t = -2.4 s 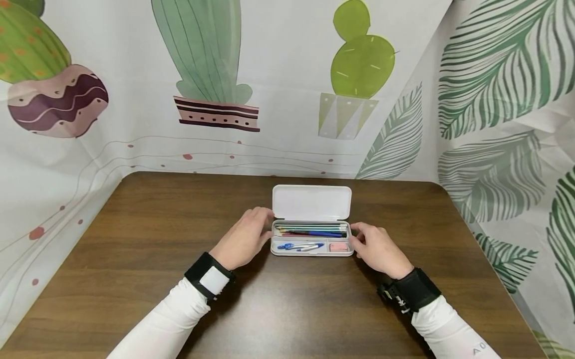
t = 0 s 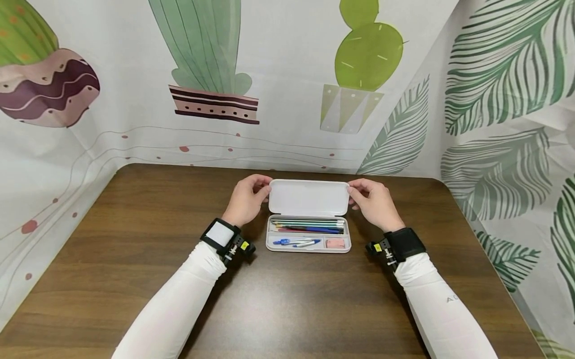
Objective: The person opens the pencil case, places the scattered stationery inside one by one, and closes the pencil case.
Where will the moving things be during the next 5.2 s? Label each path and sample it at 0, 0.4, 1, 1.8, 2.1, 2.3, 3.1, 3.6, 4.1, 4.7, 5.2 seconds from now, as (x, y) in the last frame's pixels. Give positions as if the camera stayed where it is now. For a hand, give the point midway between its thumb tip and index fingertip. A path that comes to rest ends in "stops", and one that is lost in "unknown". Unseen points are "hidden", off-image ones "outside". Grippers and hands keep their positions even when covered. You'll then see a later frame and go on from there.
white plastic pencil case: (308, 219) (306, 220) (303, 221) (302, 225) (302, 226) (301, 228) (301, 232) stops
left hand: (267, 184) (264, 186) (260, 189) (258, 197) (258, 201) (258, 203) (258, 220) (258, 227) (259, 232) (258, 237) (260, 240)
right hand: (342, 187) (340, 188) (337, 191) (340, 198) (340, 202) (340, 205) (338, 220) (337, 230) (336, 236) (334, 239) (333, 243)

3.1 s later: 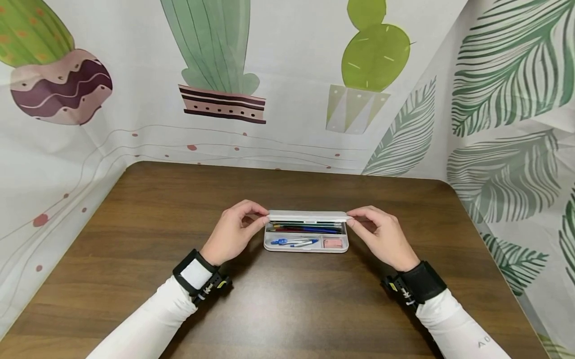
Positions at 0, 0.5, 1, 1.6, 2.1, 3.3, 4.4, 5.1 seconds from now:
left hand: (263, 218) (264, 225) (264, 230) (264, 235) (265, 238) stops
right hand: (343, 219) (341, 229) (340, 235) (338, 239) (337, 242) (336, 246) stops

